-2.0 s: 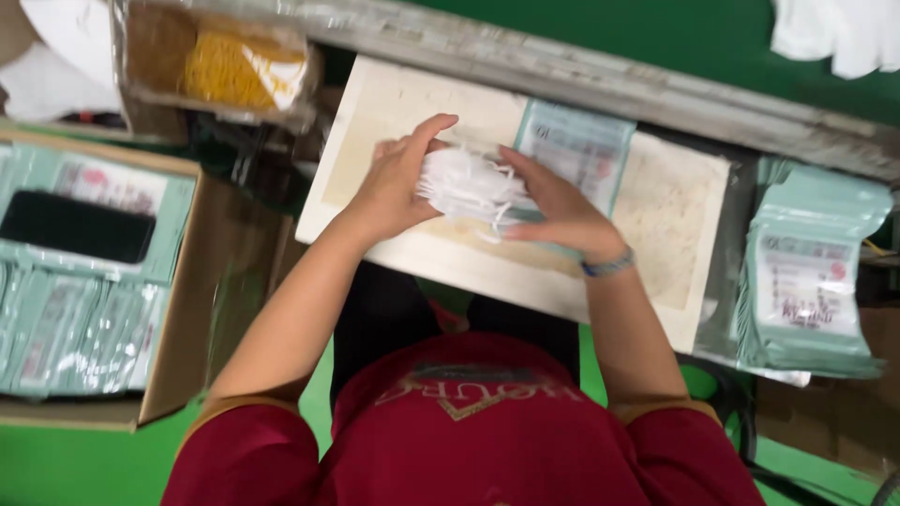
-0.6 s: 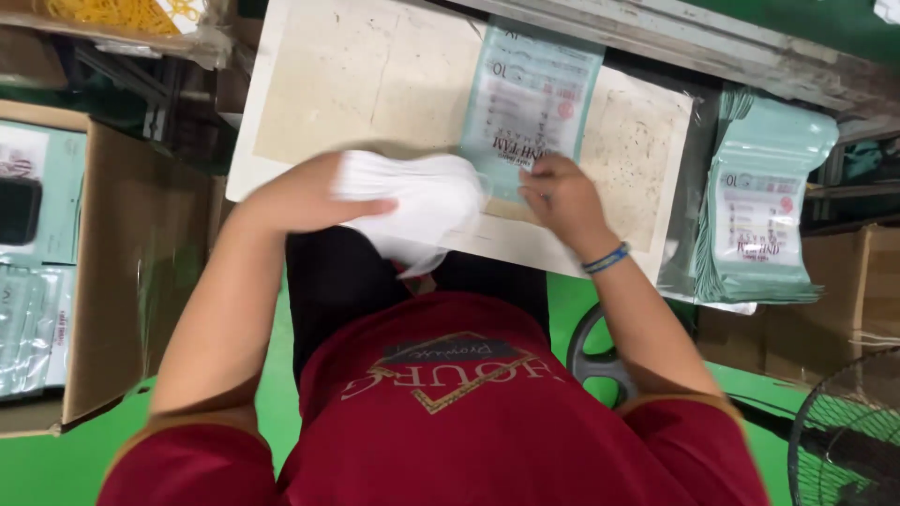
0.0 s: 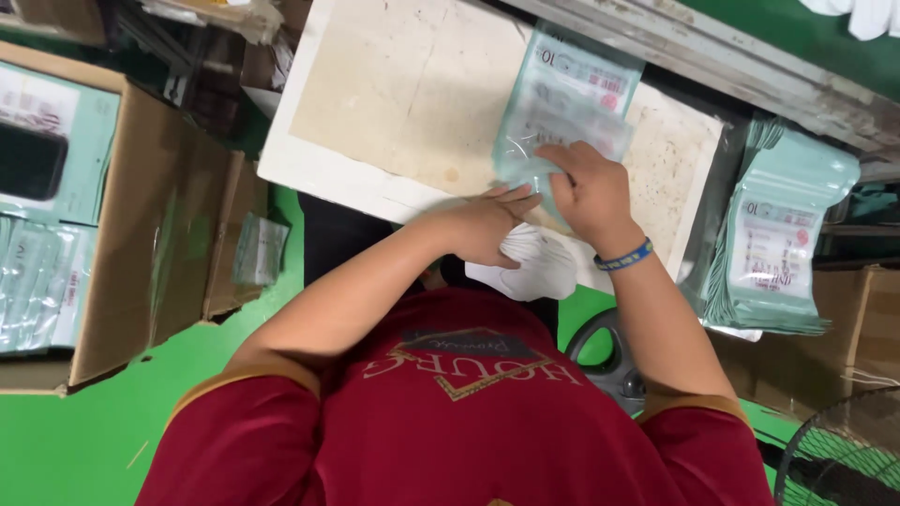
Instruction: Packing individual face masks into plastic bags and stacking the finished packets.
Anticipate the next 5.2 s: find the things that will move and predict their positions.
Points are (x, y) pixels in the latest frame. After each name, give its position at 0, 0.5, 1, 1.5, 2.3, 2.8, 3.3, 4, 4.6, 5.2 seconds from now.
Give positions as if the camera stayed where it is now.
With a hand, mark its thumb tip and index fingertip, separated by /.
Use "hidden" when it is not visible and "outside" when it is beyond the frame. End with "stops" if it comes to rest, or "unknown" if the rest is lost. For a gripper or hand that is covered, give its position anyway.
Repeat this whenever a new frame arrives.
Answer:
stack of white face masks: (527, 261) (489, 192) (478, 194) (535, 194) (595, 243) outside outside hidden hidden hidden
teal printed plastic bag: (562, 152) (556, 169) (553, 143) (508, 191) (542, 246) outside outside hidden hidden hidden
stack of white face masks: (858, 14) (858, 14) (858, 14) hidden hidden outside outside (483, 120) (527, 161) (483, 216)
teal printed plastic bag: hidden (576, 91) (576, 91) (576, 91) (576, 91) (576, 91) (576, 91) (576, 91) (576, 91) (556, 106)
left hand: (511, 266)/(526, 217) (496, 195)/(498, 167) (504, 177)/(504, 159) (501, 218)/(518, 201) (519, 233)/(512, 218) outside outside (444, 158)/(461, 69) (468, 204)/(469, 121) (450, 215)/(474, 170)
right hand: (558, 170)/(543, 152) (564, 176)/(558, 149) (513, 200)/(512, 158) (484, 269)/(479, 207) (566, 225)/(565, 217) outside outside (484, 180)/(480, 132) (482, 165)/(484, 121) (546, 180)/(547, 157)

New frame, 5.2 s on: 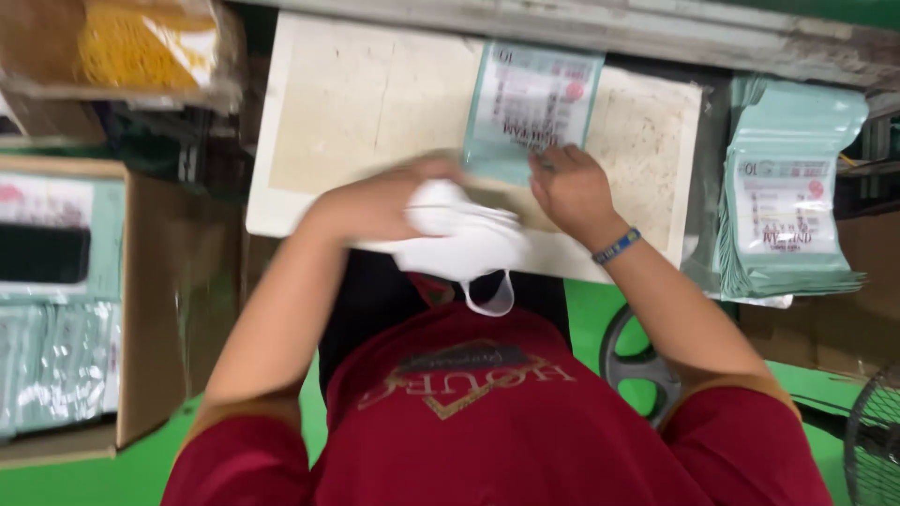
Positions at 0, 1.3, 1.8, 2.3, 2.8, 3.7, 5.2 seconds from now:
stack of white face masks: (457, 236) (514, 189) (510, 287) (508, 282) (514, 284) (463, 127) hidden
teal printed plastic bag: (532, 112) (505, 186) (514, 268) (512, 267) (519, 275) (464, 105) hidden
stack of white face masks: outside outside outside outside outside outside (460, 159)
left hand: (438, 235)/(457, 187) (487, 222)/(500, 203) (486, 263)/(496, 235) (494, 253)/(484, 244) (494, 261)/(478, 255) (359, 124)/(375, 128) (455, 216)/(432, 104)
right hand: (535, 185)/(532, 163) (463, 256)/(458, 209) (520, 250)/(516, 225) (518, 251)/(517, 235) (535, 254)/(534, 239) (659, 120)/(672, 111) (482, 206)/(475, 149)

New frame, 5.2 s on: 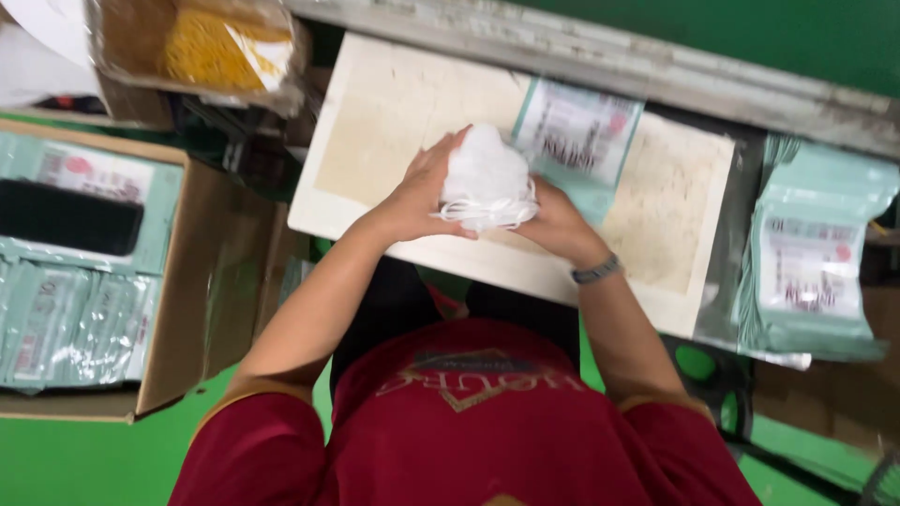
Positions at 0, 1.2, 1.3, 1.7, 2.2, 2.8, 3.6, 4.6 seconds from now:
stack of white face masks: (485, 180) (470, 231) (488, 260) (527, 276) (527, 272) (494, 197) (543, 287) outside
teal printed plastic bag: (577, 141) (577, 141) (570, 141) (578, 145) (574, 142) (624, 183) (545, 270) outside
left hand: (474, 234)/(464, 127) (456, 237)/(459, 200) (469, 252)/(484, 197) (520, 275)/(528, 219) (526, 271)/(529, 225) (509, 204)/(508, 186) (514, 267)/(519, 251) (404, 123)/(416, 112)
right hand: (501, 228)/(500, 173) (570, 182)/(568, 160) (561, 192)/(559, 180) (568, 180)/(569, 161) (562, 174)/(549, 151) (528, 202)/(533, 167) (545, 267)/(542, 242) (779, 58)/(838, 27)

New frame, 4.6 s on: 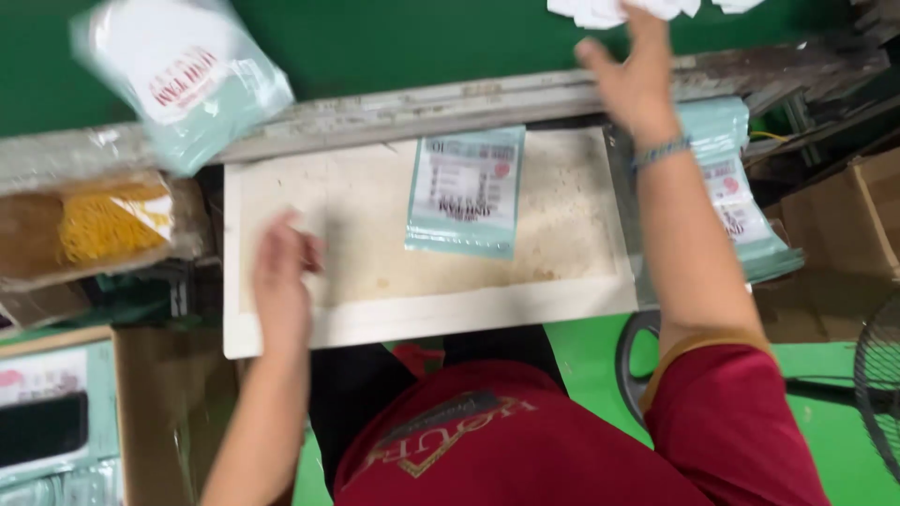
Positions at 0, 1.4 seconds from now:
left hand: (285, 229)/(297, 213) (357, 246)/(332, 216)
right hand: (590, 47)/(622, 8) (509, 10)/outside

